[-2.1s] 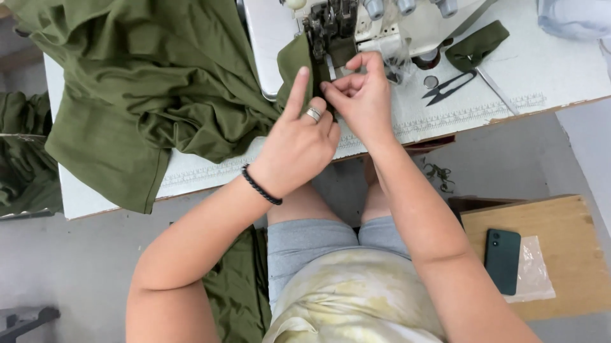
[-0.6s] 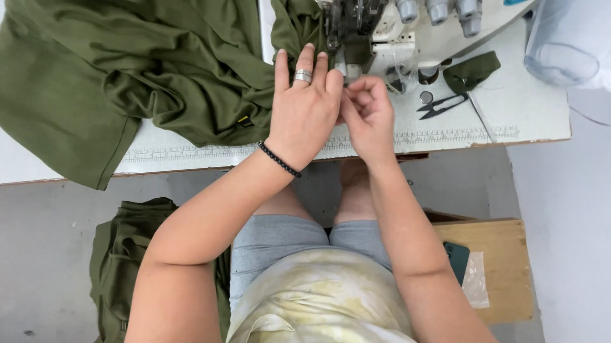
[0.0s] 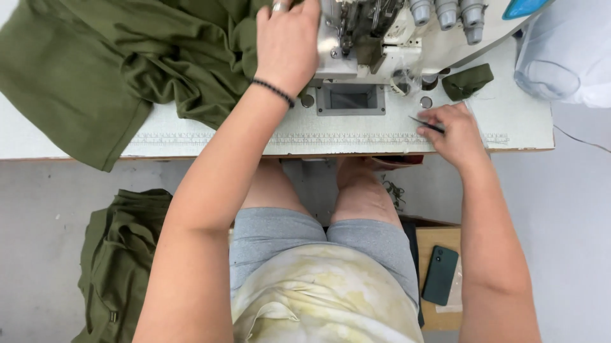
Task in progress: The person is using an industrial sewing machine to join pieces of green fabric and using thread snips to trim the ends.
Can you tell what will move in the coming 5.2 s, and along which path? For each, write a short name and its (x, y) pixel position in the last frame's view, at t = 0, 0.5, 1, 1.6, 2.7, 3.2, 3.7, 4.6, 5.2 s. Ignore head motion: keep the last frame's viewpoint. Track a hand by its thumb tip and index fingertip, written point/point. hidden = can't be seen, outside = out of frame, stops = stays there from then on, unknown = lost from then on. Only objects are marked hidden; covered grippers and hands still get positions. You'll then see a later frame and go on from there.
olive green shirt: (205, 52) (194, 14) outside (211, 28) (241, 69) (238, 63) (253, 130) (245, 258) (247, 257)
black thread snips: (430, 125) (439, 118) (451, 110) (451, 110) (451, 110) (451, 110) (434, 136) (362, 245) (345, 276)
left hand: (293, 39)/(312, 19) (291, 72)/(289, 70) (291, 81)/(291, 46) (277, 87)/(273, 95) (302, 117)/(312, 108) (278, 143)/(299, 142) (271, 221)/(261, 219) (301, 262)/(303, 258) (312, 257)/(315, 250)
right hand: (418, 131)/(419, 118) (313, 47)/(327, 44) (350, 110)/(362, 103) (315, 114)/(326, 111) (357, 120)/(344, 123) (398, 124)/(399, 119) (427, 139)/(426, 132) (341, 238)/(340, 233) (334, 266)/(326, 256)

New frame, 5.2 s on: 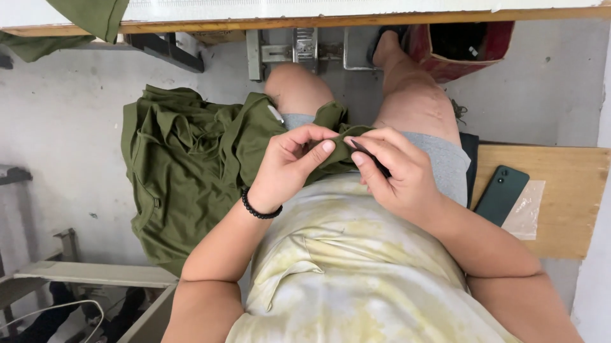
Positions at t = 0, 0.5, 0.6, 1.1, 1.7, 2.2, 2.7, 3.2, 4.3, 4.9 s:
olive green shirt: (256, 138) (257, 135) (259, 133) (264, 132) (258, 132) (260, 132) (253, 135) (255, 137) (266, 126) (273, 129)
black thread snips: (370, 156) (368, 153) (369, 151) (364, 147) (359, 142) (372, 132) (385, 123) (392, 120) (389, 124) (409, 96)
left hand: (334, 144)/(339, 137) (335, 142)/(340, 136) (335, 142)/(341, 136) (346, 143)/(349, 136) (341, 140)/(344, 134) (339, 139)/(343, 135) (339, 140)/(342, 117) (333, 120)/(338, 114) (341, 123)/(346, 115) (357, 133)/(359, 127)
right hand: (360, 153)/(350, 141) (359, 151)/(351, 138) (358, 150)/(351, 138) (368, 146)/(359, 144) (367, 143)/(353, 141) (375, 135)/(364, 131) (355, 129)/(353, 124) (399, 119)/(378, 100) (369, 125)/(360, 125) (402, 94)/(392, 106)

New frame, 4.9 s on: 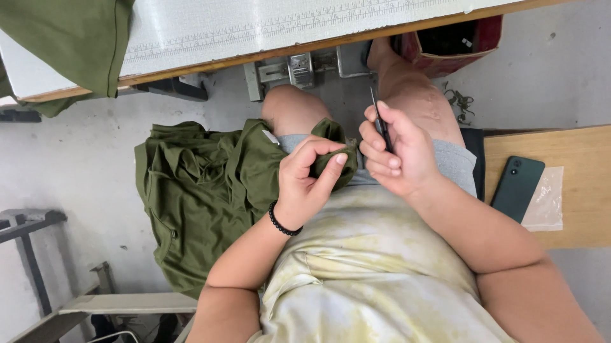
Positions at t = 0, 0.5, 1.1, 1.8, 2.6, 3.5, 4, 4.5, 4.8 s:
olive green shirt: (260, 164) (257, 164) (251, 162) (258, 156) (253, 146) (255, 150) (255, 148) (253, 147) (246, 149)
black thread snips: (380, 119) (375, 152) (351, 132) (379, 97) (404, 85) (459, 52) (501, 39) (508, 34) (511, 37)
left hand: (340, 156)/(342, 150) (337, 155)/(332, 152) (322, 155)/(335, 150) (345, 156)/(346, 150) (318, 160)/(304, 162) (308, 169)/(304, 149) (290, 170)/(280, 164) (285, 173)/(283, 173) (310, 174)/(318, 143)
right hand: (379, 113)/(371, 126) (356, 148)/(355, 149) (341, 144)/(344, 151) (357, 118)/(357, 118) (382, 106)/(386, 105) (433, 79)/(434, 73) (479, 56)/(490, 58) (486, 48)/(500, 58) (493, 35)/(511, 56)

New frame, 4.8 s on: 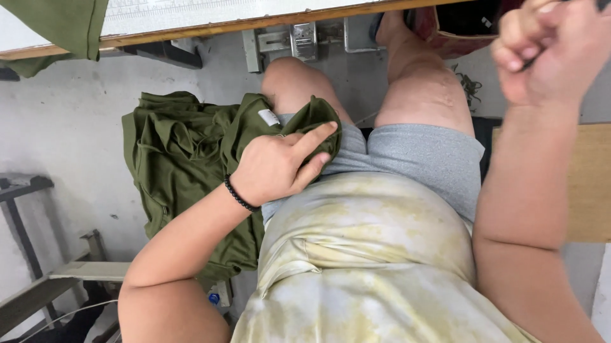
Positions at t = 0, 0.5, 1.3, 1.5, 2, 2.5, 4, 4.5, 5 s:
olive green shirt: (250, 129) (254, 128) (254, 126) (286, 152) (243, 138) (256, 127) (249, 140) (252, 139) (256, 140)
black thread snips: (563, 19) (581, 11) (426, 143) (395, 170) (358, 135) (397, 83) (358, 155) (361, 155) (364, 156)
left hand: (319, 160)/(330, 126) (304, 150)/(314, 126) (305, 148)/(296, 136) (288, 134)/(281, 123) (324, 150)/(321, 138) (300, 143)/(293, 145) (325, 151)/(328, 139) (328, 153)/(333, 142) (332, 150)/(335, 140)
right hand: (543, 15)/(558, 41) (553, 27)/(561, 41) (367, 151)/(354, 108) (385, 184)/(384, 194) (327, 132)/(350, 139) (365, 79)/(392, 101) (343, 150)/(334, 144) (345, 149)/(338, 146) (347, 149)/(343, 145)

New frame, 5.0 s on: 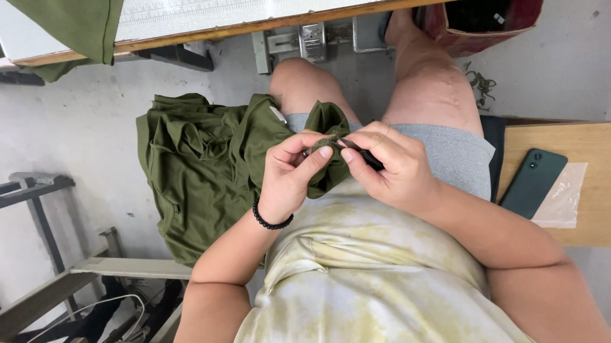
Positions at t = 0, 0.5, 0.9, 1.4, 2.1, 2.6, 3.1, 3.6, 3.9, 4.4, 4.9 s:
olive green shirt: (258, 138) (258, 137) (260, 137) (261, 137) (264, 138) (261, 134) (262, 133) (263, 133) (266, 133) (268, 131) (266, 127)
black thread snips: (363, 153) (364, 153) (365, 152) (367, 152) (376, 154) (373, 117) (358, 106) (365, 104) (359, 104) (359, 118) (386, 106)
left hand: (332, 148)/(335, 138) (331, 145)/(334, 136) (331, 147)/(335, 138) (336, 150)/(338, 140) (347, 149)/(343, 145) (332, 144)/(340, 138) (333, 154)/(338, 138) (333, 136)/(344, 132) (345, 144)/(349, 153) (336, 161)/(331, 152) (329, 164)/(319, 157)
right hand: (345, 146)/(342, 143) (346, 146)/(342, 141) (348, 145)/(344, 140) (350, 145)/(347, 144) (365, 139)/(359, 137) (356, 142)/(355, 143) (344, 124)/(344, 127) (350, 109)/(346, 111) (339, 113)/(334, 113) (347, 132)/(344, 134) (367, 127)/(364, 129)

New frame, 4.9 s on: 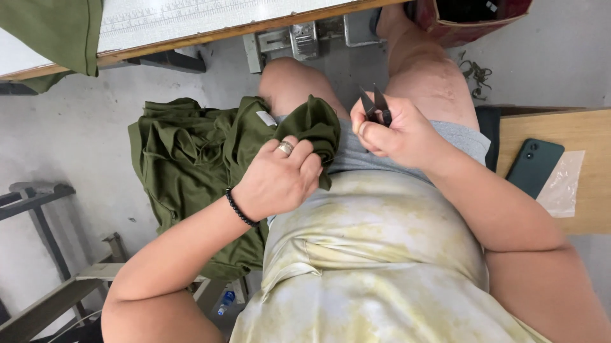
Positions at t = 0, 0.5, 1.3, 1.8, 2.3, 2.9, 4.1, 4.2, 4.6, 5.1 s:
olive green shirt: (256, 135) (259, 131) (257, 132) (254, 138) (256, 127) (250, 138) (235, 151) (227, 149) (239, 153) (238, 156)
black thread snips: (376, 108) (402, 95) (433, 79) (490, 49) (432, 89) (352, 101) (349, 125) (365, 125) (424, 106) hidden
left hand: (321, 170)/(311, 162) (315, 168)/(305, 152) (310, 170)/(309, 142) (353, 160)/(349, 130) (327, 155)/(318, 143) (331, 139)/(326, 116) (310, 165)/(298, 117) (307, 167)/(296, 130) (316, 172)/(309, 138) (304, 159)/(298, 129)
right hand: (359, 130)/(356, 132) (381, 117)/(379, 120) (419, 99)/(419, 106) (455, 84)/(451, 88) (398, 97)/(394, 107) (341, 94)/(365, 108) (312, 157)/(339, 142) (329, 158)/(352, 148) (367, 113)/(408, 120) unknown

